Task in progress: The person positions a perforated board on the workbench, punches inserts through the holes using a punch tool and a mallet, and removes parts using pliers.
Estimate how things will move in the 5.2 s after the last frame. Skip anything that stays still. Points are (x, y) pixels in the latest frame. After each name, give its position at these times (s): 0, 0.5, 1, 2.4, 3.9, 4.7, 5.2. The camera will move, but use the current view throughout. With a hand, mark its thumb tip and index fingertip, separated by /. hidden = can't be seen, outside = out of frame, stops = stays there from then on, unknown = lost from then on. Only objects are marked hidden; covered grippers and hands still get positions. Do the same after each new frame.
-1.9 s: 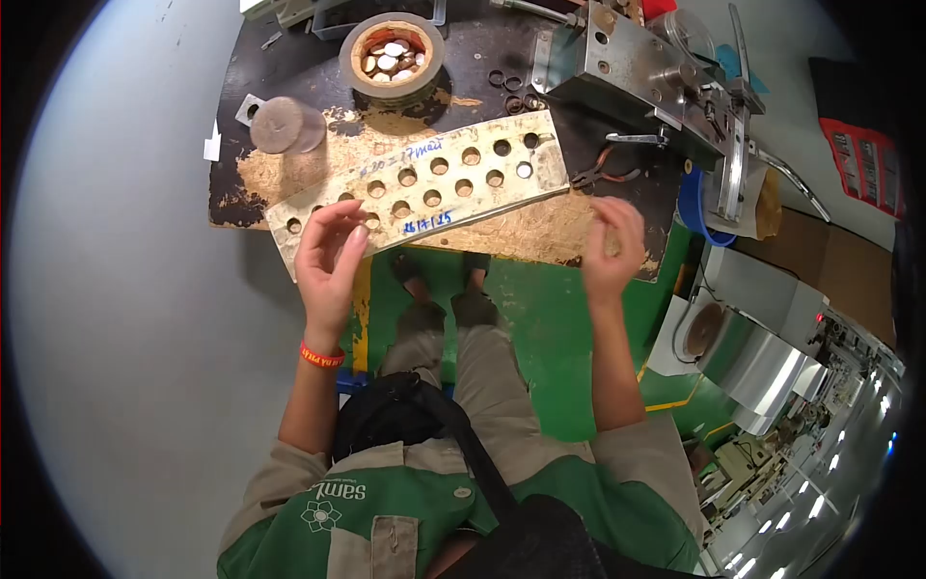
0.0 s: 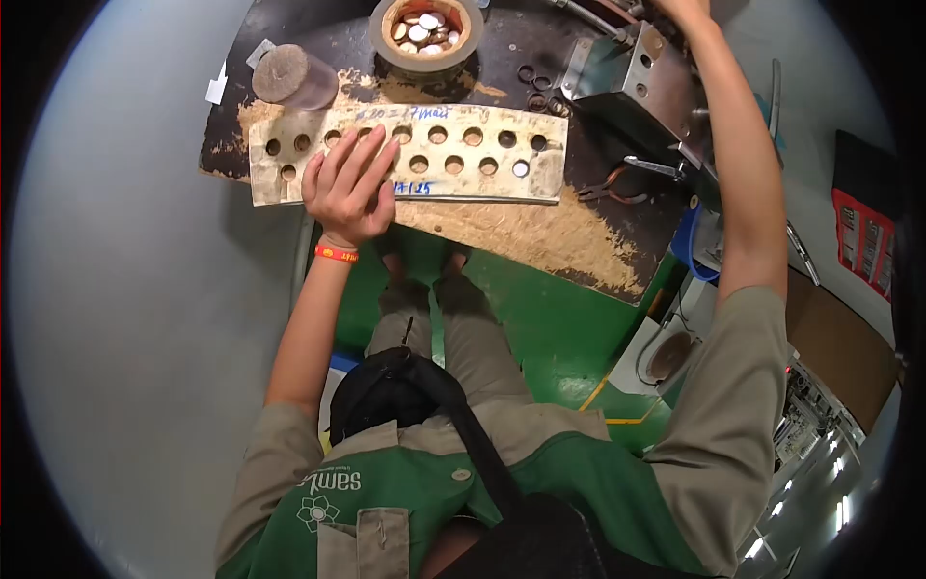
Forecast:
left hand: (383, 179)/(394, 141) (384, 179)/(397, 143) (381, 177)/(393, 143) (444, 182)/(448, 79) (263, 280)/(240, 262) (278, 290)/(259, 273) (293, 282)/(279, 264)
right hand: outside outside (683, 13)/outside (546, 211)/(554, 211) (354, 263)/(339, 246) (374, 166)/(376, 155) (390, 156)/(395, 147)

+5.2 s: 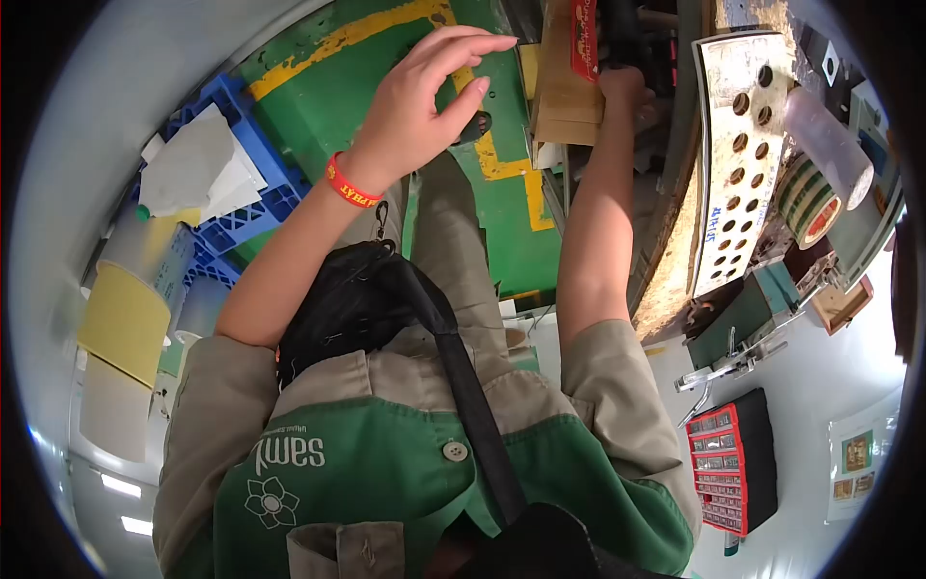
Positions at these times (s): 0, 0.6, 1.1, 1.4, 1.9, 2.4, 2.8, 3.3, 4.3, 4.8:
wooden-handled punch tool: hidden hidden hidden hidden hidden hidden hidden hidden (655, 285) (791, 309)
black rubber mallet: (621, 32) (639, 15) (636, 19) (638, 20) (662, 83) (699, 80) (670, 63) (621, 29) stops
left hand: (483, 81)/(512, 44) (463, 67)/(488, 30) (456, 66)/(475, 31) (433, 74)/(452, 39) (416, 67)/(432, 31) (379, 42)/(388, 13) (153, 175)/(163, 108) (268, 16)/outside (674, 325)/(691, 291) (806, 344)/(815, 273)
right hand: (606, 67)/(613, 65) (645, 50)/(658, 38) (649, 58)/(670, 45) (624, 41)/(663, 33) (645, 91)/(679, 99) (707, 107)/(711, 113) (682, 78)/(698, 88) (657, 74)/(668, 69) (636, 317)/(632, 309) (696, 305)/(712, 300)

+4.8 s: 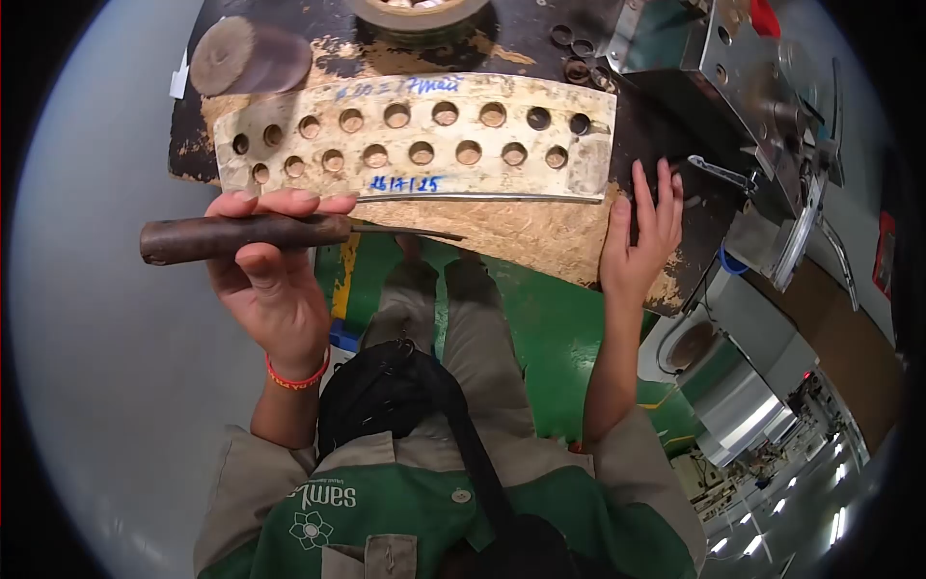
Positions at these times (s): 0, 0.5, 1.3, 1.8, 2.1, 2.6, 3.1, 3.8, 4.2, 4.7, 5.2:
perforated board: (412, 138) (431, 139) (396, 157) (416, 157) (389, 143) stops
wooden-handled punch tool: (282, 233) (276, 198) (328, 222) (283, 241) (275, 244) (208, 324) (261, 402) (262, 397) (227, 366) (245, 223) (345, 135)
translucent cylindrical mallet: (250, 61) (250, 61) (250, 61) (250, 61) (250, 61) (250, 61) (250, 61) (250, 61) (262, 85) (614, 229) (608, 224)
left hand: (238, 271)/(245, 191) (294, 183)/(301, 186) (331, 229)/(316, 228) (314, 258)/(308, 217) (307, 250)/(299, 228) (214, 311)/(205, 305) (260, 393)/(256, 387) (261, 388)/(256, 381) (221, 362)/(212, 337) (212, 234)/(255, 173) (322, 134)/(351, 90)
right hand: (624, 196)/(638, 165) (499, 192)/(524, 75) (502, 251)/(500, 209) (459, 257)/(461, 188) (463, 249)/(461, 195) (473, 255)/(456, 240) (404, 303)/(395, 295) (334, 330)/(320, 330) (252, 117)/(209, 47) (601, 253)/(681, 205) (591, 250)/(671, 201)

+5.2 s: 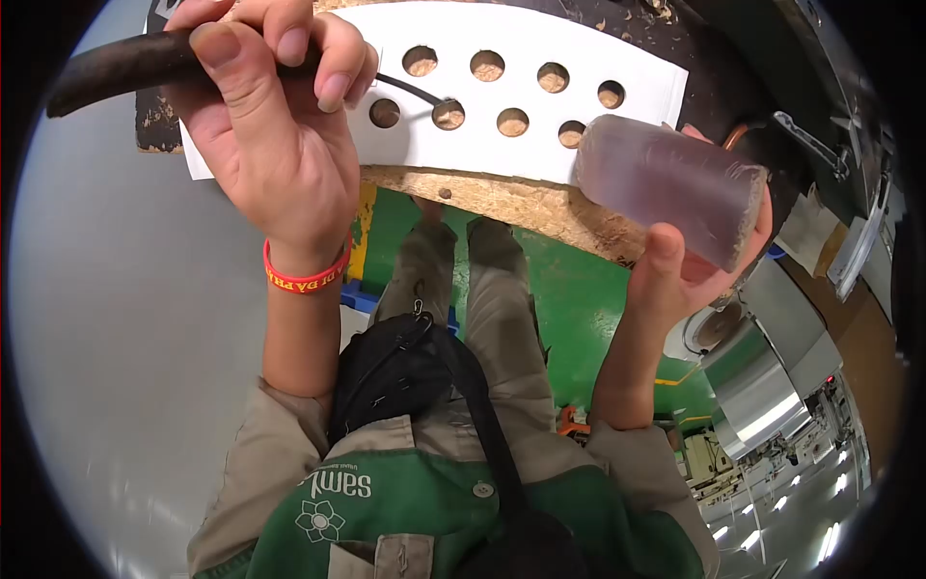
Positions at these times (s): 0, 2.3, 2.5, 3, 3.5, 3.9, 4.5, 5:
wooden-handled punch tool: (239, 55) (445, 84) (434, 76) outside outside outside outside (231, 6)
translucent cylindrical mallet: (671, 190) (673, 188) (656, 178) hidden hidden hidden hidden hidden
left hand: (203, 62)/outside outside outside outside outside outside outside (172, 5)/outside
right hand: (655, 227)/(751, 169) (648, 222)/(754, 163) (597, 206)/(746, 148) unknown

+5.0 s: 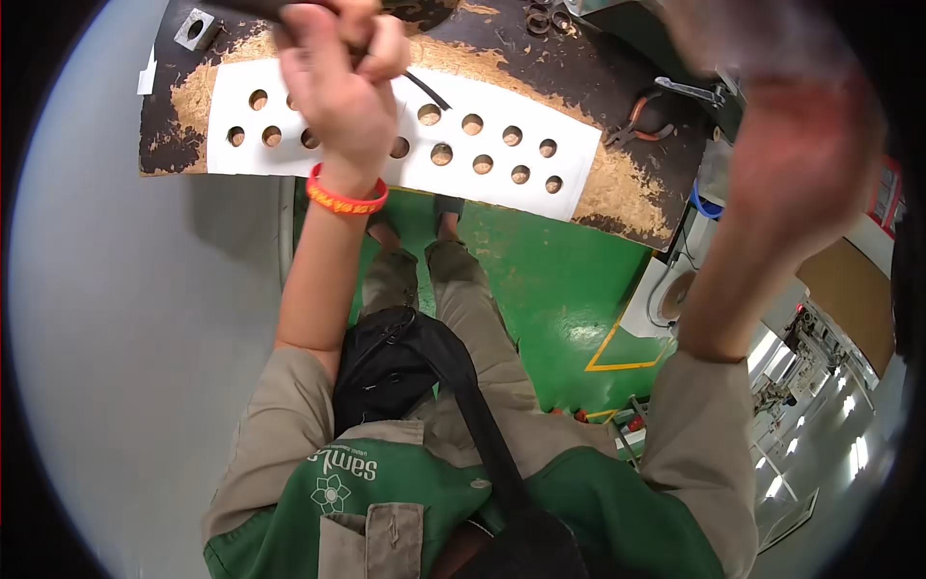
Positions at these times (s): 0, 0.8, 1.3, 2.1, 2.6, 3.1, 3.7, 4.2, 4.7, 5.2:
perforated board: (405, 127) (405, 127) (405, 127) (405, 127) (405, 127) (405, 127) (405, 127) (434, 149) (490, 167) (463, 129)
wooden-handled punch tool: (333, 29) (344, 68) (361, 60) (382, 47) (402, 50) (420, 53) (374, 59) (439, 133) (349, 150) (287, 130)
translucent cylindrical mallet: (731, 32) (590, 123) (592, 123) (569, 14) hidden hidden (626, 223) (626, 327) (662, 359) (626, 269)
left hand: (292, 14)/outside (362, 61)/(360, 40) (381, 52)/(376, 36) (403, 34)/(401, 22) unknown

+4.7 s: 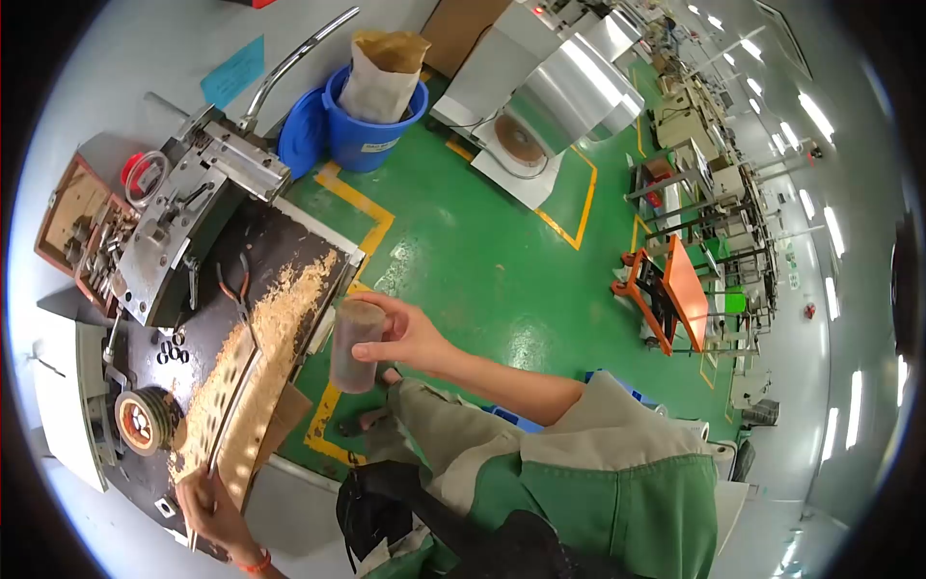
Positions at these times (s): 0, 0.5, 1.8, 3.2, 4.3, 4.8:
perforated board: (234, 423) (212, 436) (193, 420) (213, 468) (220, 453) (220, 453)
wooden-handled punch tool: (203, 489) (198, 500) (187, 466) (235, 505) (187, 475) (201, 468)
translucent cylindrical mallet: (356, 345) (287, 364) (237, 371) (240, 373) (224, 396) (225, 397)
left hand: (207, 478)/(202, 477) (205, 501)/(207, 487) (172, 470)/(190, 464) (234, 486)/(224, 486) (145, 481)/(148, 464) (137, 453)/(139, 439)
right hand: (357, 353)/(348, 297) (286, 373)/(276, 314) (253, 399)/(227, 343) (233, 398)/(228, 302) (225, 415)/(201, 348) (226, 420)/(201, 345)

